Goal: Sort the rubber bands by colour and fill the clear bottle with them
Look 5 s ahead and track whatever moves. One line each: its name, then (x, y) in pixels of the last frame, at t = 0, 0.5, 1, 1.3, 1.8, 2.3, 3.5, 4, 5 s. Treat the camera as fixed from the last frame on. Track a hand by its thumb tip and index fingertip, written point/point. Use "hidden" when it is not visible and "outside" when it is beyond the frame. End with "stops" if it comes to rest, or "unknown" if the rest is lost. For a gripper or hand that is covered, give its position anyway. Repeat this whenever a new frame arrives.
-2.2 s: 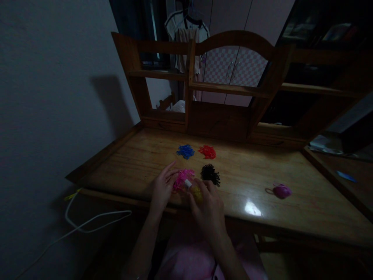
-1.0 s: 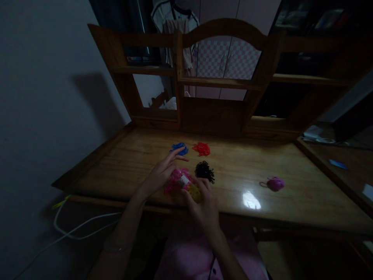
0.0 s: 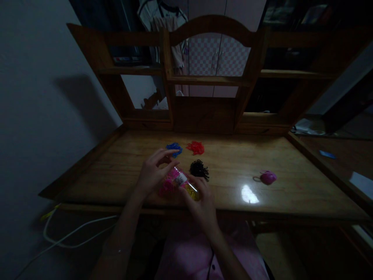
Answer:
clear plastic bottle: (186, 183) (186, 183) (188, 184) (198, 189) (198, 191) (192, 195) (187, 188) stops
left hand: (179, 162)/(179, 151) (162, 161)/(166, 148) (163, 199)/(156, 186) (174, 189)/(166, 168) (176, 182)/(184, 175) (173, 184)/(175, 184) (171, 172)/(171, 171) (168, 176)/(174, 170) (173, 173)/(174, 170)
right hand: (184, 189)/(186, 177) (184, 189)/(186, 177) (187, 189)/(189, 178) (198, 194)/(197, 181) (199, 196)/(197, 184) (193, 200)/(192, 186) (186, 194)/(186, 181) stops

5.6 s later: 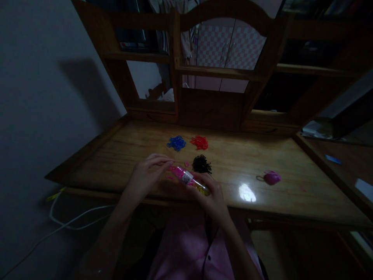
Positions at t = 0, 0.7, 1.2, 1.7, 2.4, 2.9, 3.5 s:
clear plastic bottle: (192, 180) (192, 182) (192, 181) (195, 180) (205, 174) stops
bunch of pink rubber bands: (180, 173) (181, 175) (185, 177) (192, 178) (202, 174) stops
left hand: (174, 163)/(174, 163) (174, 171)/(179, 170) (165, 169)/(173, 169) unknown
right hand: (190, 187)/(190, 176) (190, 188)/(190, 175) (190, 188)/(190, 175) (193, 185)/(194, 174) (206, 177)/(204, 171) stops

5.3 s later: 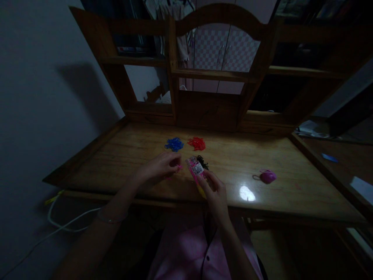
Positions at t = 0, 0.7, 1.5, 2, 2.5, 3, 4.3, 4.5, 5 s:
clear plastic bottle: (198, 174) (198, 175) (197, 175) (192, 179) (188, 183) stops
bunch of pink rubber bands: (196, 173) (196, 174) (196, 175) (191, 180) (186, 181) stops
right hand: (200, 178)/(198, 172) (199, 177)/(198, 172) (198, 178)/(198, 172) (190, 184)/(191, 175) (186, 188)/(187, 177) (187, 186)/(188, 177) stops

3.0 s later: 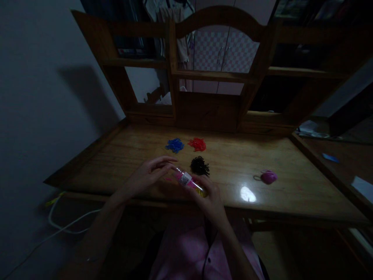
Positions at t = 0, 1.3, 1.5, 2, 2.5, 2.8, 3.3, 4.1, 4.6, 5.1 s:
clear plastic bottle: (190, 182) (190, 185) (190, 184) (189, 183) (190, 184) (194, 181) (228, 175) (238, 175) (236, 176) (235, 176)
bunch of pink rubber bands: (187, 181) (187, 183) (187, 183) (186, 183) (188, 183) (191, 180) (227, 174) (236, 176) (236, 176) (234, 178)
left hand: (172, 167)/(177, 162) (174, 171)/(174, 174) (172, 172)/(173, 175) (167, 168)/(177, 173) (156, 164)/(174, 173) (158, 164)/(177, 170) (162, 169)/(167, 171) (197, 221)/(196, 204) unknown
right hand: (188, 187)/(189, 178) (188, 190)/(188, 181) (188, 190)/(188, 181) (188, 189)/(188, 181) (188, 189)/(188, 180) (192, 188)/(192, 176) (225, 181)/(228, 163) (242, 172)/(237, 165) (238, 176)/(234, 171) (237, 174)/(236, 169)

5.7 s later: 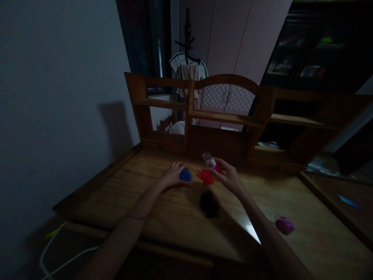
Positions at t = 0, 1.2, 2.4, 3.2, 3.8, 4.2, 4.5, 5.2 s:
clear plastic bottle: (213, 165) (198, 182) stops
bunch of pink rubber bands: (217, 167) (200, 185) stops
left hand: (189, 187)/(189, 166) (185, 181)/(187, 175) (184, 181)/(186, 180) (185, 180)/(183, 178) (186, 177)/(185, 176) (187, 176)/(185, 174) (185, 173)/(186, 171) (188, 180)/(190, 172)
right hand: (211, 170)/(211, 161) (199, 187)/(196, 176) (197, 189)/(193, 178) stops

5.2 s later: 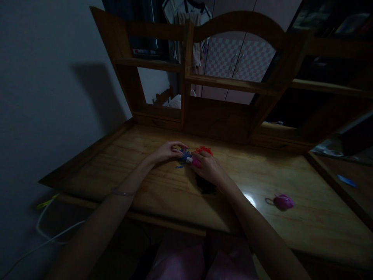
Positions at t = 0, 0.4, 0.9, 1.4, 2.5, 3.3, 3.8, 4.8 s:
clear plastic bottle: (193, 161) (193, 161) (193, 161) (193, 161) (192, 159) (194, 157) (194, 156) (203, 151)
bunch of pink rubber bands: (196, 163) (196, 163) (197, 163) (196, 163) (196, 161) (197, 160) (197, 159) (206, 154)
bunch of blue rubber bands: (184, 156) (184, 157) (183, 155) (184, 155) (185, 153) (188, 153) (187, 151) (199, 146)
left hand: (184, 157)/(187, 149) (184, 151)/(187, 150) (175, 155)/(184, 151) (183, 158)/(184, 155) (182, 152)/(185, 151) (182, 152)/(186, 149) (183, 150)/(185, 146) (188, 156)/(193, 148)
right hand: (193, 165)/(191, 156) (192, 166)/(191, 155) (193, 166)/(191, 154) (192, 165)/(191, 154) (192, 163)/(190, 150) (193, 161)/(192, 148) (193, 161)/(192, 148) (203, 153)/(203, 142)

